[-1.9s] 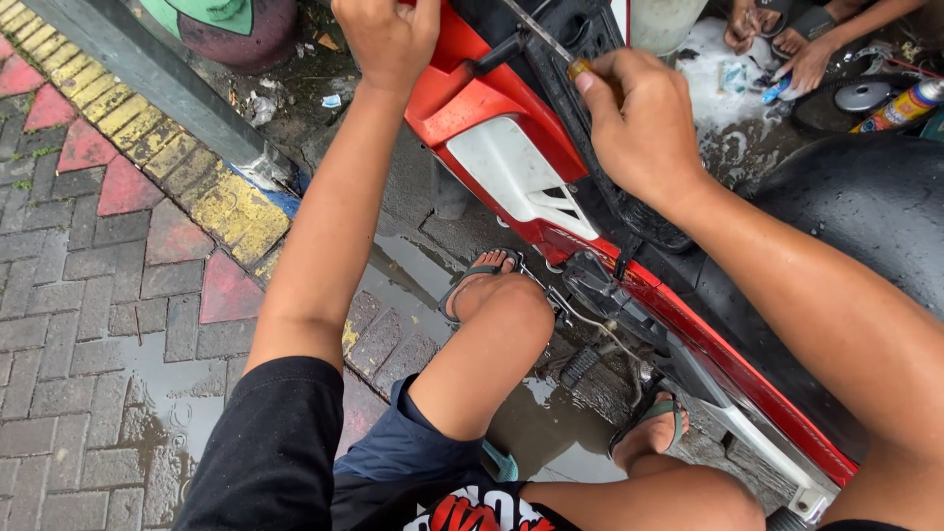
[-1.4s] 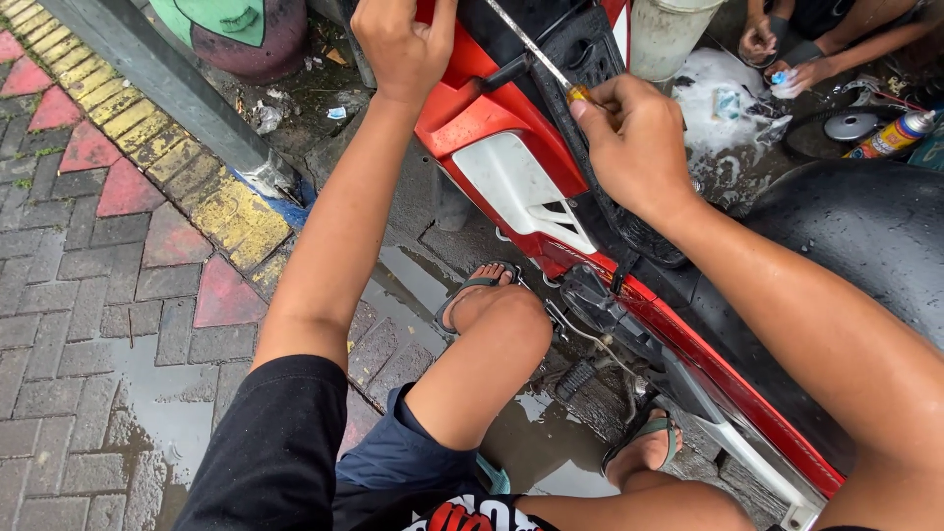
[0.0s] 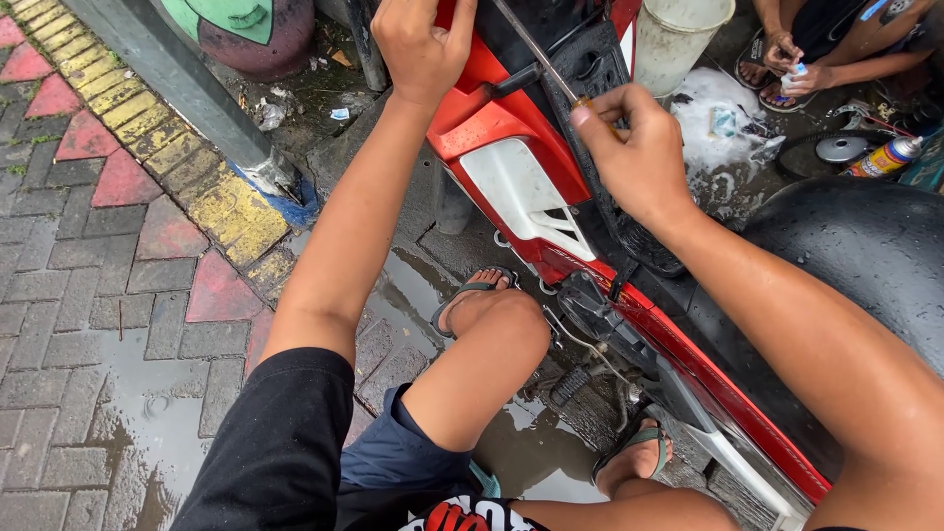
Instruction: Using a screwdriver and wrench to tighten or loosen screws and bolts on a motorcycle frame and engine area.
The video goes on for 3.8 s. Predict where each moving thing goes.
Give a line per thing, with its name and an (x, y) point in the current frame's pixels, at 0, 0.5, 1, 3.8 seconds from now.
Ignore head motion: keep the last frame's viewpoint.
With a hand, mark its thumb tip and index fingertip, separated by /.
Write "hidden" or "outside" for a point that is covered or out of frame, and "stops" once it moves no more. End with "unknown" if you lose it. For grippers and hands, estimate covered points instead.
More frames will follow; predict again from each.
right hand: (582, 114)/(593, 123) (592, 103)/(595, 129) (587, 109)/(587, 125) (584, 96)/(583, 90)

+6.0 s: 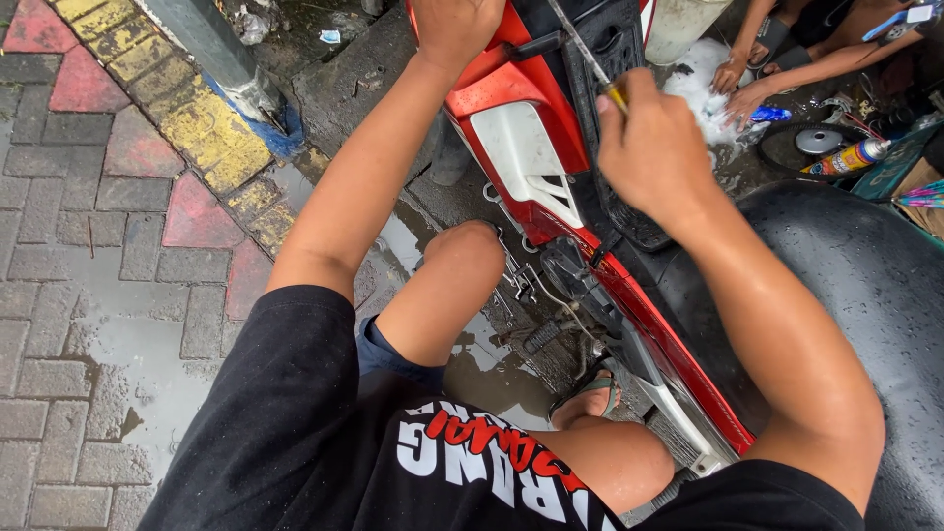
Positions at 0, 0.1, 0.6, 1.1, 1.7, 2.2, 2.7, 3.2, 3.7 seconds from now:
yellow-handled screwdriver: (593, 63) (625, 62) (620, 86) (639, 36) (604, 104) (587, 173) (609, 188) (586, 192) (585, 188)
right hand: (608, 106)/(611, 106) (644, 96)/(666, 96) (658, 120)/(695, 108) (672, 83)/(704, 76) (618, 150)/(631, 138) (580, 217)/(586, 203) (597, 234)/(602, 219) (580, 237)/(585, 218) (580, 234)/(584, 219)

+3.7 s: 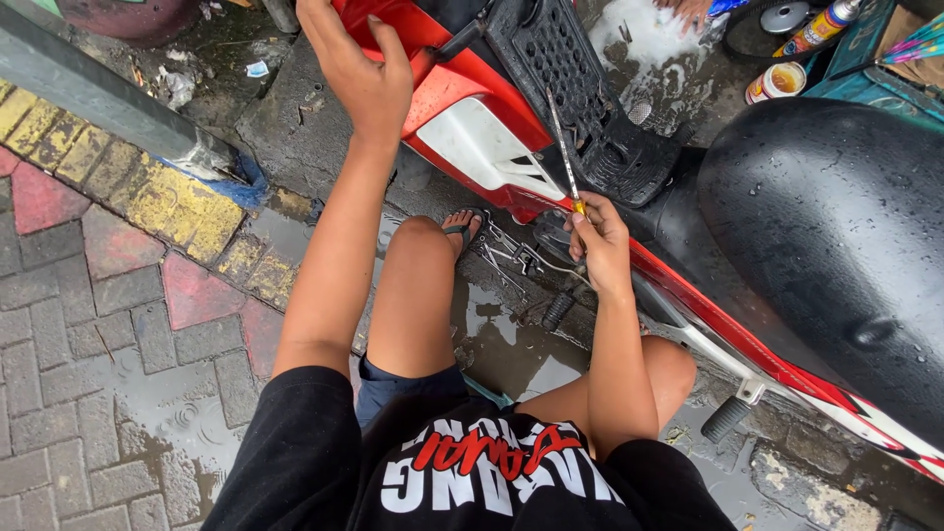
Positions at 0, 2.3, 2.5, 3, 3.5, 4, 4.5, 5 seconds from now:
yellow-handled screwdriver: (568, 167) (565, 165) (564, 165) (564, 166) (564, 166) (561, 166) (561, 169) (581, 189)
left hand: (363, 18)/outside outside/(492, 4) (498, 10)/(503, 9) (503, 11)/(519, 5) (485, 12)/(498, 33) (492, 30)/(512, 31) (479, 67)/(493, 42) (485, 133)/(491, 149)

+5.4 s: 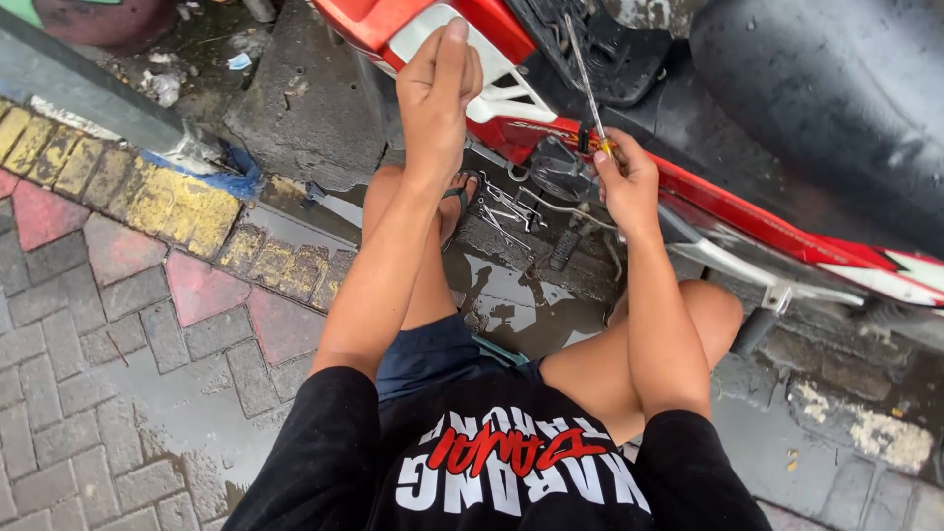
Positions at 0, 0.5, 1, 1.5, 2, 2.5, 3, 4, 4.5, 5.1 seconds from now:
yellow-handled screwdriver: (593, 106) (625, 119) (608, 138) (580, 134) (568, 135) (568, 135) (567, 135) (567, 134) (558, 136) (558, 137)
left hand: (458, 39)/(460, 89) (505, 95)/(507, 112) (483, 86)/(487, 108) (464, 86)/(474, 99) (487, 92)/(467, 58) (499, 115)/(477, 65) (498, 113)/(485, 66) (493, 111)/(495, 94) (485, 119)/(477, 104) (493, 105)/(487, 106)
right hand: (600, 154)/(601, 132) (625, 167)/(631, 146) (608, 186)/(612, 166) (585, 181)/(590, 161) (575, 180)/(580, 159) (576, 182)/(582, 160) (576, 182)/(582, 161) (576, 182)/(581, 161) (569, 183)/(575, 162) (568, 183)/(572, 162)

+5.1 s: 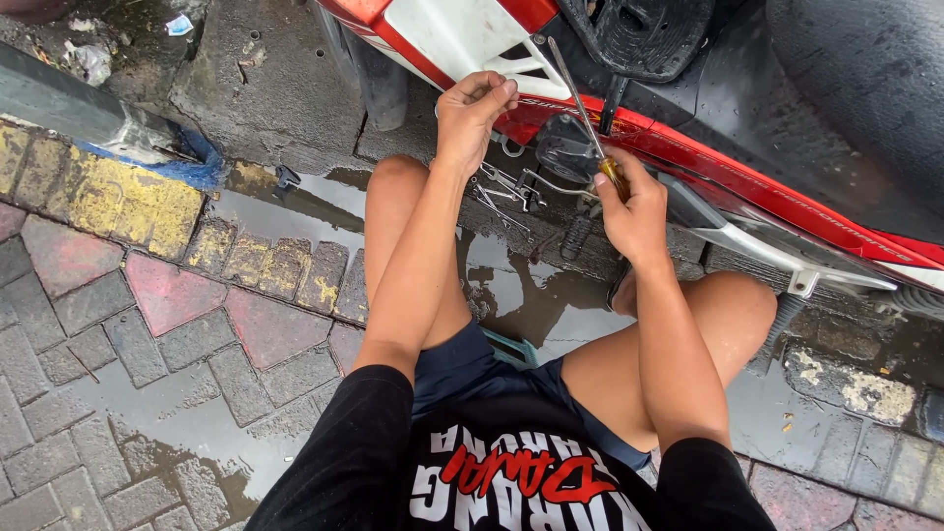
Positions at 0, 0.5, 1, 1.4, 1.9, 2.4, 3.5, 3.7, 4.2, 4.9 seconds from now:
left hand: (512, 88)/(506, 88) (484, 74)/(493, 89) (472, 69)/(475, 89) (477, 65)/(476, 102) (509, 87)/(505, 93) (508, 91)/(514, 86) (493, 87)/(504, 76) (496, 91)/(491, 90) (488, 86)/(500, 72) (486, 85)/(498, 72)

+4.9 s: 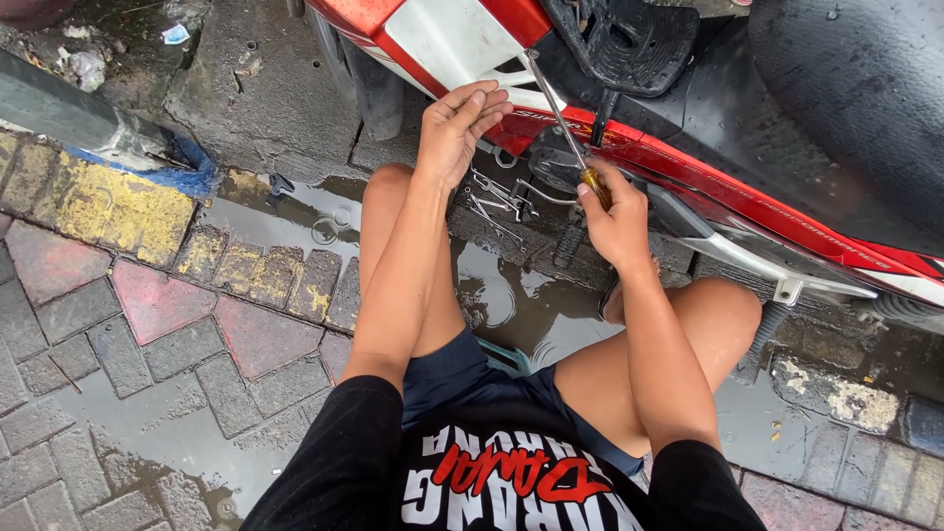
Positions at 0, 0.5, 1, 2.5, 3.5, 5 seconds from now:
yellow-handled screwdriver: (568, 133) (565, 134) (620, 147) (615, 121) (624, 136) (625, 110)
left hand: (482, 97)/(494, 85) (489, 100)/(491, 94) (495, 102)/(508, 74) (558, 153)/(559, 113) (552, 149)/(559, 115) (543, 145)/(544, 127)
right hand: (583, 188)/(585, 163) (581, 189)/(583, 164) (568, 192)/(583, 196) (554, 162)/(568, 164) (577, 163)/(573, 162) (567, 156)/(584, 165)

